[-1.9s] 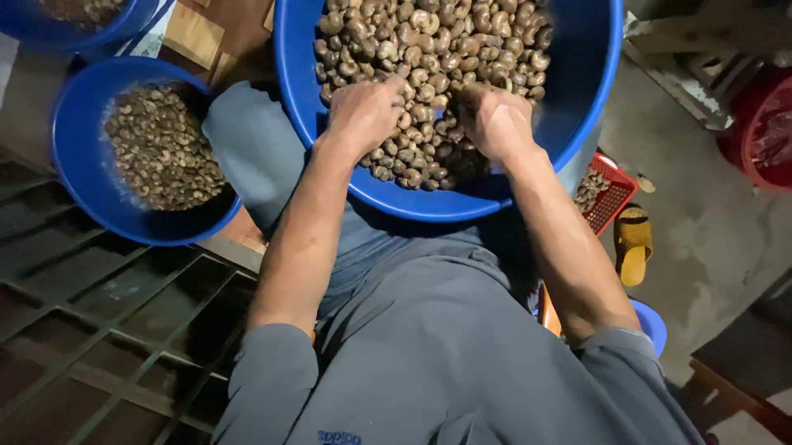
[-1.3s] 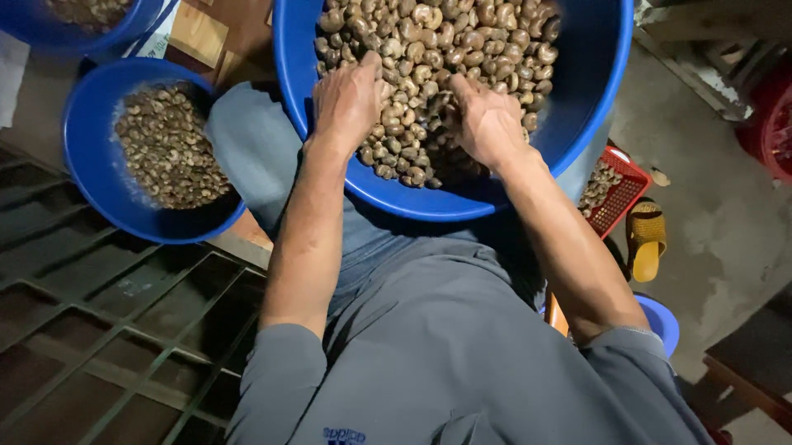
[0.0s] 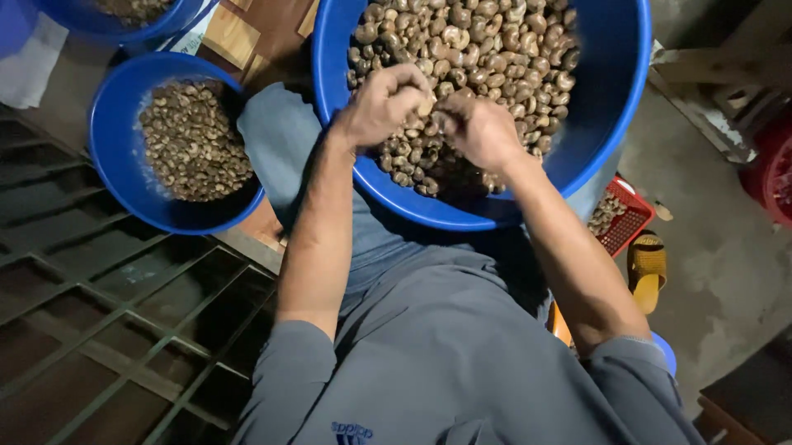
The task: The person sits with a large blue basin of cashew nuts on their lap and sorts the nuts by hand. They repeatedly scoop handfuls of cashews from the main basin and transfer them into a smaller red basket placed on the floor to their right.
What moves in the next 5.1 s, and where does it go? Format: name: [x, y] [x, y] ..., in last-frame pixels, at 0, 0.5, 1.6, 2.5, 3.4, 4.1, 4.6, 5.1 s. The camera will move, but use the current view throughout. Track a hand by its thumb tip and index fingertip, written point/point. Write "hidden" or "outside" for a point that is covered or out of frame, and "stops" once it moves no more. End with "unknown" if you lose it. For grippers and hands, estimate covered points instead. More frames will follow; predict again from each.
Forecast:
handful of cashew nuts: hidden hidden [392, 98] hidden hidden [354, 87] [371, 83] hidden
left hand: [421, 96]/[425, 104] [423, 108]/[425, 108] [404, 66]/[417, 69] [405, 123]/[412, 122] [390, 122]/[401, 121] [359, 44]/[381, 83] [393, 67]/[404, 68] [369, 111]/[378, 109]
right hand: [441, 116]/[443, 111] [453, 129]/[441, 110] [451, 99]/[455, 116] [466, 136]/[464, 121] [431, 121]/[423, 123] [436, 79]/[438, 97] [439, 123]/[431, 97] [425, 123]/[410, 115]

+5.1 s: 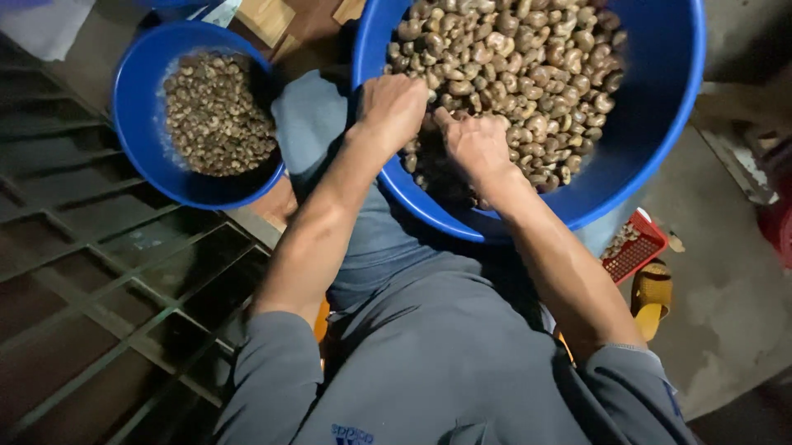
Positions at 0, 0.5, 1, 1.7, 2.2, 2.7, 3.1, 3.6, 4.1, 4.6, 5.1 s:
handful of cashew nuts: hidden hidden [513, 121] hidden hidden hidden hidden hidden [565, 79] hidden hidden
handful of cashew nuts: hidden hidden hidden [407, 66] hidden hidden hidden [437, 56] hidden hidden hidden
left hand: [404, 111]/[412, 111] [417, 105]/[415, 114] [442, 56]/[434, 101] [413, 16]/[433, 39] [437, 37]/[441, 24] [457, 53]/[458, 45] [466, 54]/[458, 75] [454, 41]/[474, 25] [486, 83]/[487, 79] [471, 87]/[472, 84] [456, 92]/[463, 80]
right hand: [456, 129]/[441, 119] [457, 126]/[457, 104] [515, 87]/[497, 84] [461, 117]/[464, 111] [492, 63]/[475, 29] [499, 88]/[504, 71] [496, 103]/[508, 94] [483, 100]/[488, 94] [596, 34]/[564, 45] [504, 78]/[503, 74] [498, 95]/[497, 95]

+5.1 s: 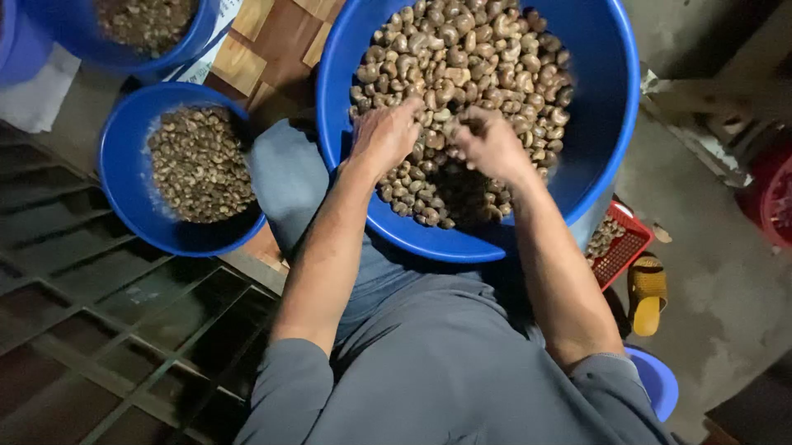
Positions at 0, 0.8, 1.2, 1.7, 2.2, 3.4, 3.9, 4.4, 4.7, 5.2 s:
handful of cashew nuts: hidden [481, 134] [467, 139] [460, 137] [480, 131] hidden hidden hidden hidden hidden
left hand: [418, 128]/[423, 115] [421, 101]/[420, 134] [429, 106]/[422, 102] [473, 133]/[470, 111] [406, 58]/[399, 23] [387, 71]/[391, 59] [368, 50]/[379, 53] [384, 60]/[387, 54] [379, 67]/[389, 58] [364, 66]/[375, 60]
right hand: [457, 126]/[457, 125] [473, 93]/[479, 98] [468, 93]/[456, 112] [472, 85]/[438, 107] [498, 88]/[469, 108] [641, 222]/[635, 225] [449, 83]/[463, 40] [408, 114]/[413, 72] [431, 175]/[434, 131] [370, 143]/[376, 93]

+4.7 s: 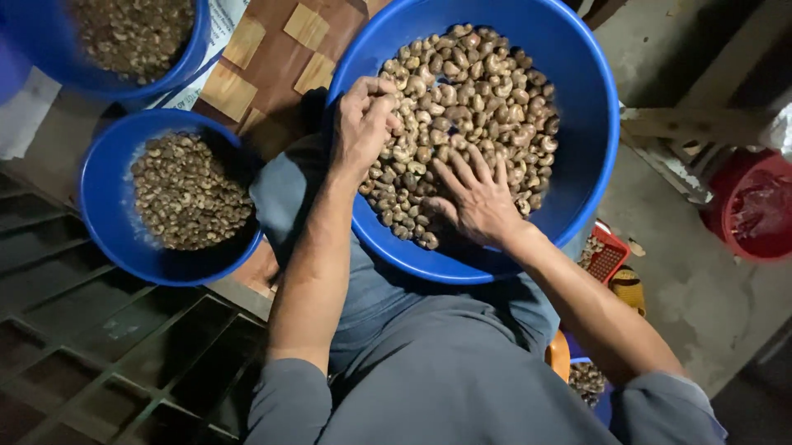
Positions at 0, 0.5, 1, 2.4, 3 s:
left hand: [386, 101]/[394, 93] [371, 100]/[381, 95] [398, 98]/[404, 111] [410, 131]/[402, 142] [413, 166]/[399, 165]
right hand: [433, 201]/[434, 159] [373, 172]/[378, 124] [412, 243]/[414, 195] [542, 113]/[533, 106] [468, 153]/[476, 135]

